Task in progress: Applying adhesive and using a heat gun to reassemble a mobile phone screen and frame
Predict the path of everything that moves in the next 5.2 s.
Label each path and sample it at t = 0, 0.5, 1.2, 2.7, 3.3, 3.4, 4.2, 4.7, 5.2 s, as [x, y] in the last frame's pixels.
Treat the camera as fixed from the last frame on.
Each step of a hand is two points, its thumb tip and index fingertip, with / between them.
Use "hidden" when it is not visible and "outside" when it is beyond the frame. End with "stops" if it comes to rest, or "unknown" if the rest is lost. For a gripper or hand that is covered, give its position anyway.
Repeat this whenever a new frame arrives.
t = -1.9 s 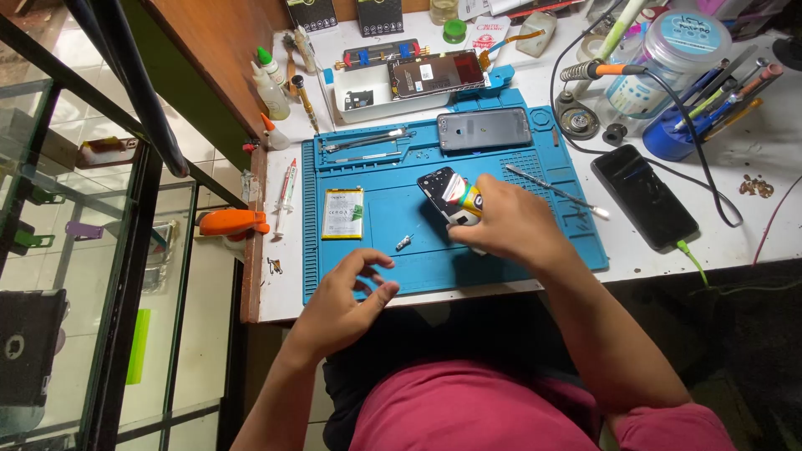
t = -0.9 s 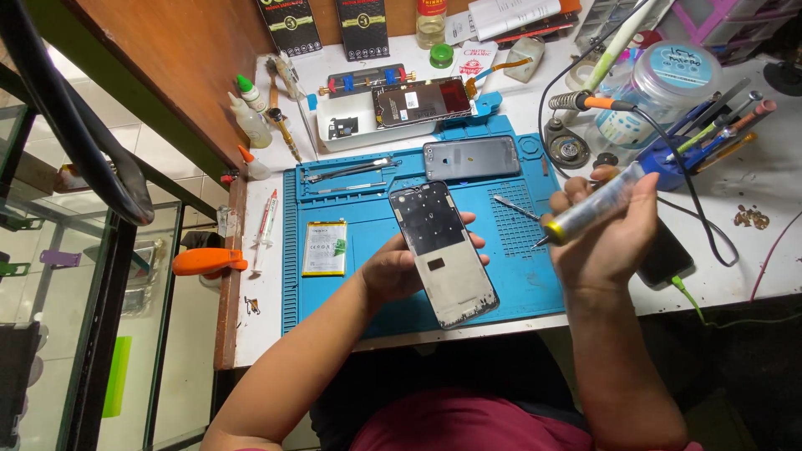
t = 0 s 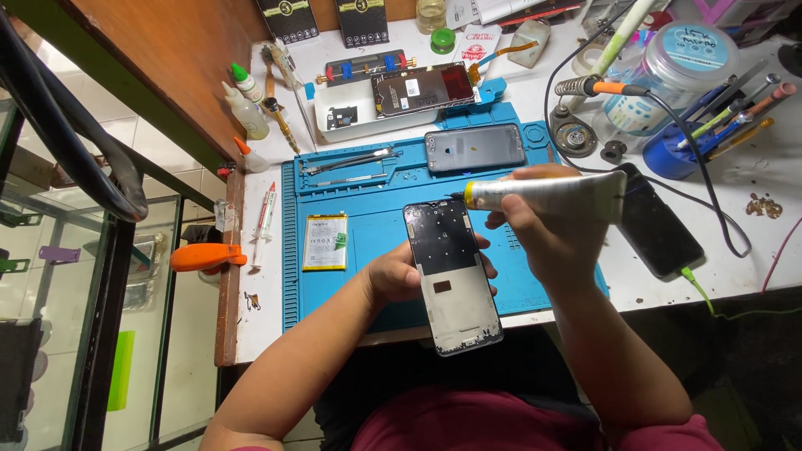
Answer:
black and silver phone frame: [452, 277] [448, 267] [449, 266] [450, 268] [453, 267] [454, 267] [458, 262] stops
adhesive tube with yellow collar: [541, 197] [528, 184] [528, 185] [540, 187] [544, 191] [545, 192] [540, 210] stops
left hand: [415, 290]/[491, 244] [405, 274]/[483, 237] [407, 272]/[484, 237] [410, 274]/[487, 238] [415, 276]/[488, 237] [417, 276]/[489, 237] [429, 276]/[486, 230] stops
right hand: [495, 206]/[510, 183] [488, 191]/[502, 176] [490, 192]/[504, 175] [495, 195]/[513, 177] [496, 198]/[517, 182] [496, 199]/[519, 183] [503, 205]/[521, 192] [503, 210]/[521, 196] [501, 213]/[522, 197]

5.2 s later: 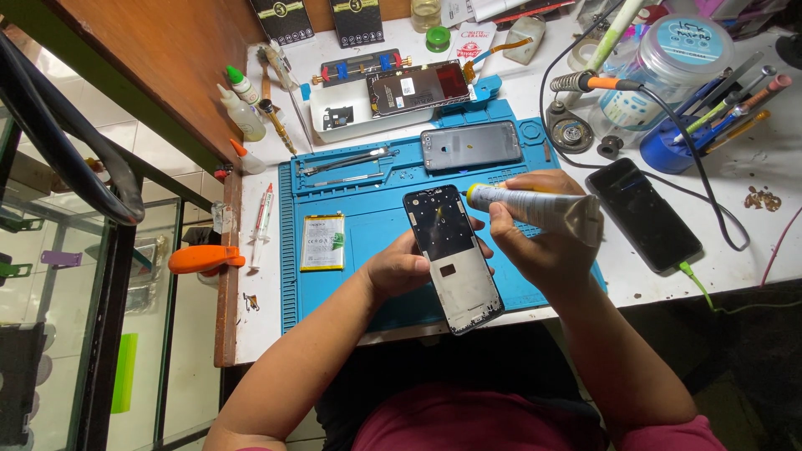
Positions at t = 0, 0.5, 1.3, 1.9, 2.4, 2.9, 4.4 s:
adhesive tube with yellow collar: [533, 208] [535, 210] [537, 215] [539, 221] [542, 226] [545, 231] [551, 249]
right hand: [495, 210]/[515, 194] [495, 209]/[515, 194] [497, 216]/[517, 201] [500, 220]/[518, 204] [503, 224]/[522, 211] [506, 228]/[524, 215] [513, 246]/[532, 230]

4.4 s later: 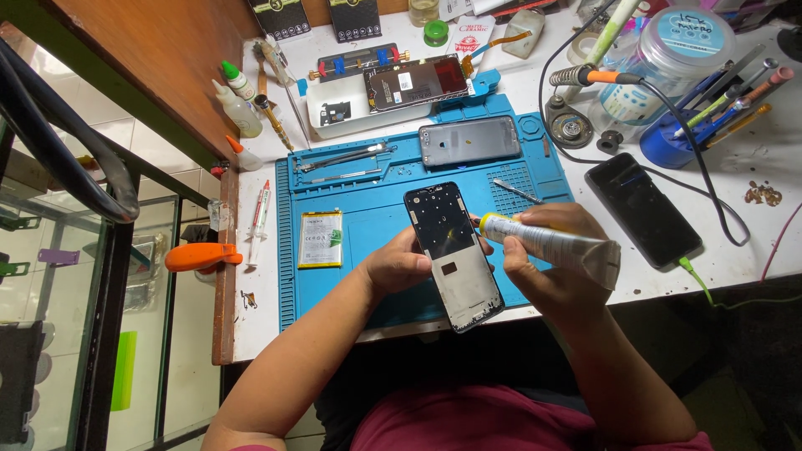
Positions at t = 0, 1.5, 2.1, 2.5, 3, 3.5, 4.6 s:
adhesive tube with yellow collar: [549, 246] [557, 265] [560, 271] [562, 278] [565, 282] [568, 288] [578, 308]
right hand: [511, 243]/[530, 227] [514, 260]/[536, 247] [515, 265]/[537, 251] [517, 271]/[540, 256] [519, 274]/[540, 259] [521, 281]/[544, 266] [538, 298]/[553, 279]

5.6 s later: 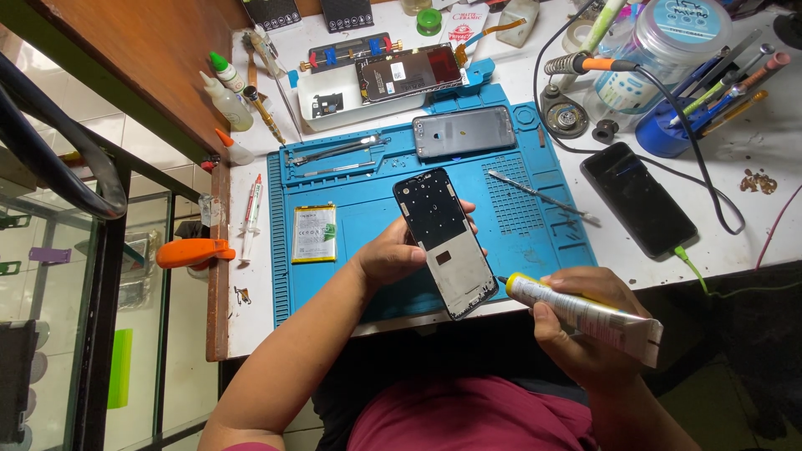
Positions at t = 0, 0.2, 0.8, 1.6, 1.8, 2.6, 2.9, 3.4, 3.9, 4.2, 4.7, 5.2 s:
black and silver phone frame: [445, 243] [445, 242] [445, 242] [445, 243] [443, 241] [437, 226] stops
adhesive tube with yellow collar: [581, 314] [583, 317] [584, 320] [581, 323] [578, 319] [554, 268] [552, 267] [549, 268] stops
left hand: [425, 254]/[470, 208] [425, 254]/[469, 207] [427, 255]/[469, 208] [425, 256]/[469, 209] [425, 256]/[467, 206] [431, 269]/[462, 189] stops
right hand: [539, 305]/[554, 285] [539, 307]/[555, 289] [540, 312]/[555, 292] [538, 317]/[554, 296] [536, 312]/[551, 292] [512, 268]/[529, 253] [513, 268]/[528, 253] [510, 271]/[525, 258] stops

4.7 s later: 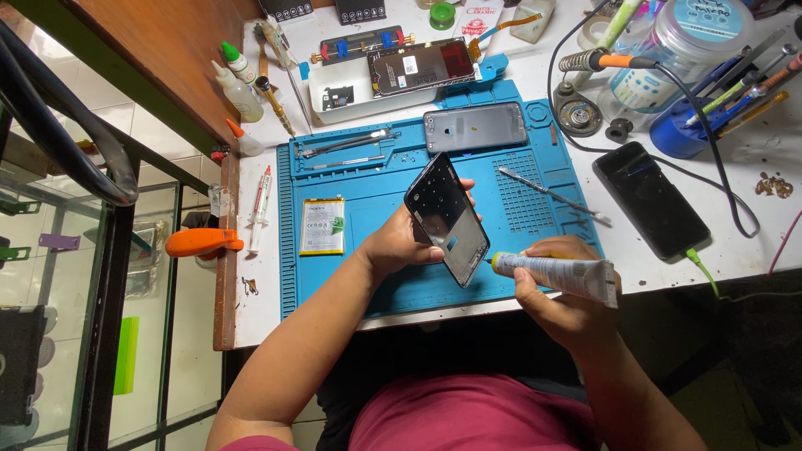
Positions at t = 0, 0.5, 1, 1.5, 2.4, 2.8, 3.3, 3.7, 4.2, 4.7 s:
adhesive tube with yellow collar: [554, 273] [558, 273] [555, 275] [553, 280] [550, 287] [549, 291] [545, 298] [543, 305] stops
right hand: [514, 275]/[529, 259] [517, 272]/[534, 259] [514, 275]/[530, 262] [508, 280]/[525, 266] [508, 286]/[522, 271] [506, 289]/[520, 274] [505, 298]/[516, 277] [504, 301]/[514, 284] [502, 306]/[513, 285] [501, 307]/[511, 286]

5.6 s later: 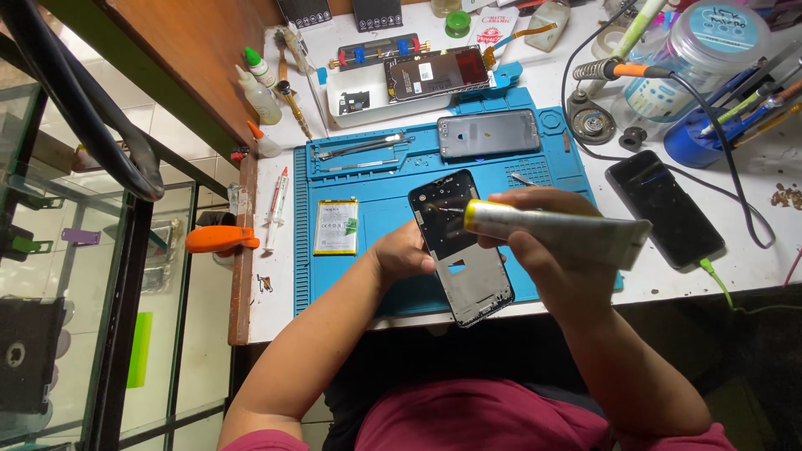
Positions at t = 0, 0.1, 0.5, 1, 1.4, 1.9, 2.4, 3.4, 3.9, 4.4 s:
adhesive tube with yellow collar: [555, 231] [536, 216] [523, 205] [532, 200] [538, 199] [535, 199] [528, 200] [526, 209] stops
right hand: [519, 237]/[515, 203] [495, 222]/[492, 191] [482, 210]/[481, 182] [480, 203]/[489, 180] [491, 202]/[499, 180] [490, 203]/[498, 181] [477, 205]/[486, 181] [476, 211]/[483, 188] stops

